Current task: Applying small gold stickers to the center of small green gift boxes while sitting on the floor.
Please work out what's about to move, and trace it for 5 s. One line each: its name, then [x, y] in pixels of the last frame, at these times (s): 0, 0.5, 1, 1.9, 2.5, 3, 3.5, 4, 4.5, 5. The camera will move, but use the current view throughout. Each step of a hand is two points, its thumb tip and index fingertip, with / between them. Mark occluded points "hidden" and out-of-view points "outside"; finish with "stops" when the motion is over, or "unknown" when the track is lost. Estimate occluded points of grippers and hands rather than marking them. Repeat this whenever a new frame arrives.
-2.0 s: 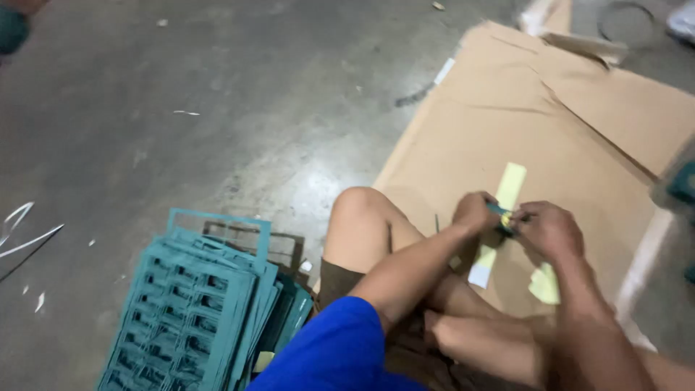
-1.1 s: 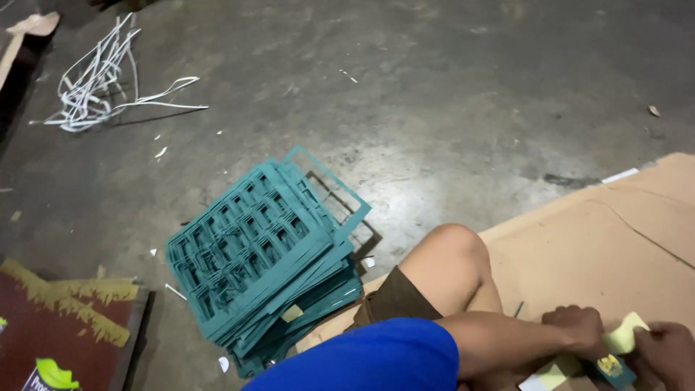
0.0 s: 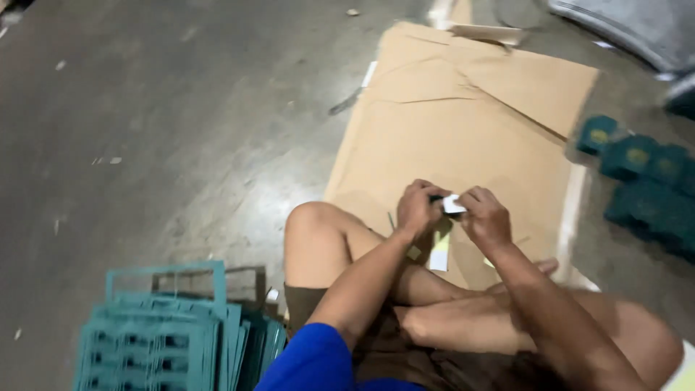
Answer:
stack of green cards with gold emblem: [448, 205] [460, 198] [459, 197] [462, 197] [459, 197] [460, 198] [458, 197] [458, 197] [454, 201] [452, 200]
yellow and white paper strip: [446, 220] [450, 220] [450, 219] [450, 219] [448, 219] [448, 217] [448, 214] [447, 219] [451, 212] [450, 203]
left hand: [440, 203]/[446, 193] [441, 196]/[450, 190] [446, 193]/[452, 188] [440, 205]/[452, 191] [436, 205]/[448, 189] [452, 201]/[449, 193] [440, 207]/[445, 198] [444, 208]/[445, 200] [442, 213]/[440, 204] [441, 217]/[440, 206]
right hand: [465, 209]/[457, 202] [468, 205]/[472, 201] [462, 196]/[459, 200] [460, 201]/[456, 207] [451, 207]/[450, 213] [452, 208]/[451, 211] [451, 207]/[450, 211] [456, 235]/[455, 227] [455, 228]/[453, 221] [462, 214]/[458, 206]

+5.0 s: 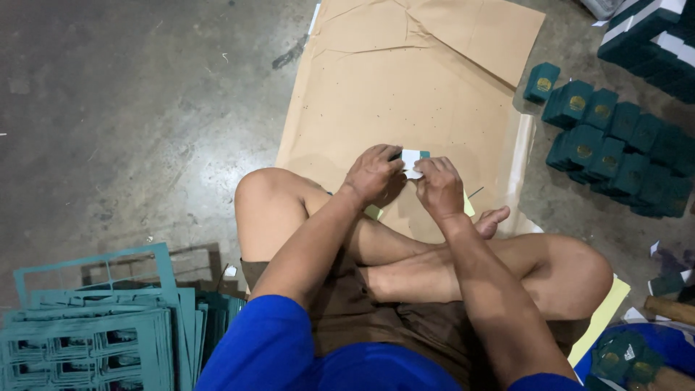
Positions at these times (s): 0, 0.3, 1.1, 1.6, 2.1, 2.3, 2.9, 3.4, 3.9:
stack of green cards with gold emblem: [413, 161] [414, 162] [415, 157] [417, 153] [415, 156] [420, 154] [417, 151] [412, 154] [548, 86]
yellow and white paper strip: [410, 164] [411, 164] [417, 155] [415, 150] [414, 153] [414, 144] hidden hidden [552, 77]
left hand: [402, 180]/[400, 168] [401, 176]/[401, 166] [410, 169]/[404, 163] [414, 156]/[401, 159] [413, 156]/[403, 144] [408, 179]/[421, 149] [406, 158]/[406, 151] [402, 163]/[406, 152] [446, 194]/[413, 132]
right hand: [423, 175]/[418, 166] [426, 174]/[420, 169] [418, 164]/[424, 159] [417, 159]/[427, 158] [417, 156]/[433, 157] [422, 154]/[433, 154] [415, 151]/[435, 141] [410, 160]/[414, 147] [556, 90]/[547, 99]

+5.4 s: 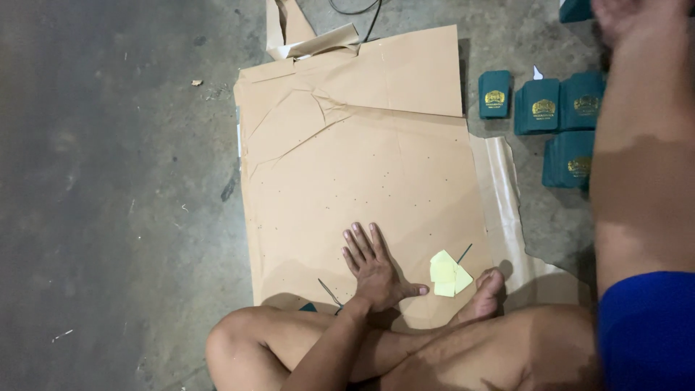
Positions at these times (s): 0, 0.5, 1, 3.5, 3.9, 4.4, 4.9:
long yellow paper strip: hidden hidden hidden hidden outside [396, 214] [389, 229]
left hand: [430, 293]/[368, 226] [431, 291]/[368, 224] [430, 295]/[368, 228] [381, 292]/[364, 261] [379, 288]/[367, 264] [363, 281]/[354, 256] [375, 289]/[383, 259]

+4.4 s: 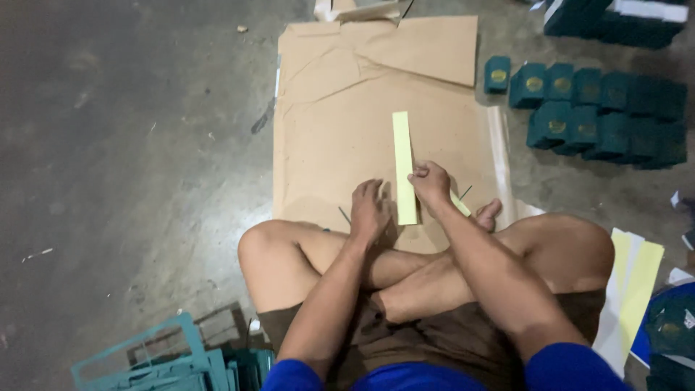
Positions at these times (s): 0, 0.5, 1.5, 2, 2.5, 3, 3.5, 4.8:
long yellow paper strip: [404, 168] [394, 180] [383, 182] [386, 188] stops
stack of green cards with gold emblem: [549, 125] [549, 125] [549, 125] [549, 125] [548, 114] [536, 125] [529, 130] [419, 171]
left hand: [383, 202]/[378, 181] [390, 214]/[400, 188] [407, 191]/[401, 176] [500, 128]/[499, 134] [546, 121]/[527, 134] [525, 136]/[516, 143] [511, 146]/[512, 149] [386, 210]/[375, 184]
right hand: [411, 178]/[415, 167] [399, 189]/[410, 177] [620, 116]/[605, 108] [530, 171]/[542, 138] [530, 162]/[544, 136] [536, 151]/[534, 150] [530, 139]/[529, 142] [434, 171]/[429, 168]

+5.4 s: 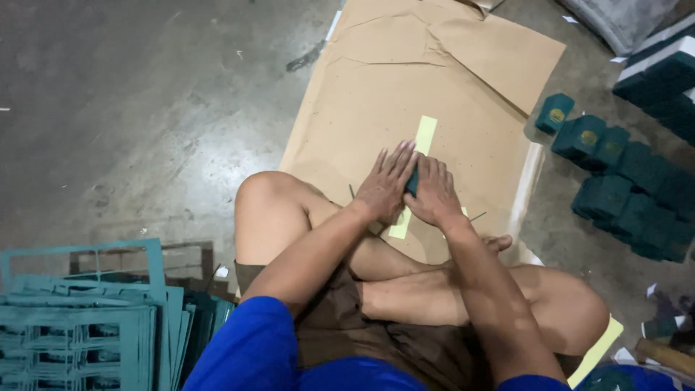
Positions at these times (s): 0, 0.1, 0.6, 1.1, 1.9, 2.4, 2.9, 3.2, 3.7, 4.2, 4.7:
stack of green cards with gold emblem: [413, 180] [413, 178] [419, 178] [409, 175] [416, 180] [412, 182] [416, 174] [415, 178] [426, 173] [429, 177] [429, 178]
left hand: [400, 199]/[412, 149] [401, 201]/[414, 151] [409, 195]/[415, 147] [407, 195]/[411, 156] [407, 200]/[410, 161] [402, 200]/[410, 164] [413, 197]/[415, 153] [404, 199]/[409, 159] [417, 173]/[403, 167] [420, 178]/[406, 173] [420, 178]/[408, 175]
right hand: [406, 197]/[422, 153] [407, 195]/[422, 152] [415, 195]/[431, 147] [411, 200]/[419, 146] [420, 201]/[428, 149] [414, 205]/[423, 154] [417, 197]/[427, 144] [418, 199]/[418, 157] [439, 179]/[435, 179] stops

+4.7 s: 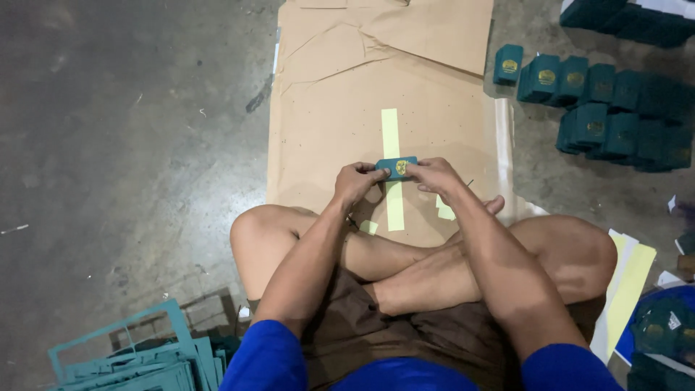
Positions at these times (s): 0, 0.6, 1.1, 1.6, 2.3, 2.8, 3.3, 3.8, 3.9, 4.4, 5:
left hand: [386, 173]/[376, 173] [367, 172]/[371, 173] [370, 169]/[370, 171] [370, 168]/[374, 168] [374, 168]/[378, 172] [365, 175]/[370, 170] [377, 177]/[372, 155] [386, 186]/[380, 142] [386, 185]/[380, 142] [383, 185]/[381, 156] [384, 186]/[382, 160]
right hand: [407, 169]/[408, 171] [429, 170]/[427, 167] [425, 178]/[419, 158] [421, 173]/[416, 157] [425, 179]/[417, 160] [426, 178]/[419, 159] [429, 180]/[430, 149] [418, 185]/[414, 158] [417, 183]/[414, 158] stops

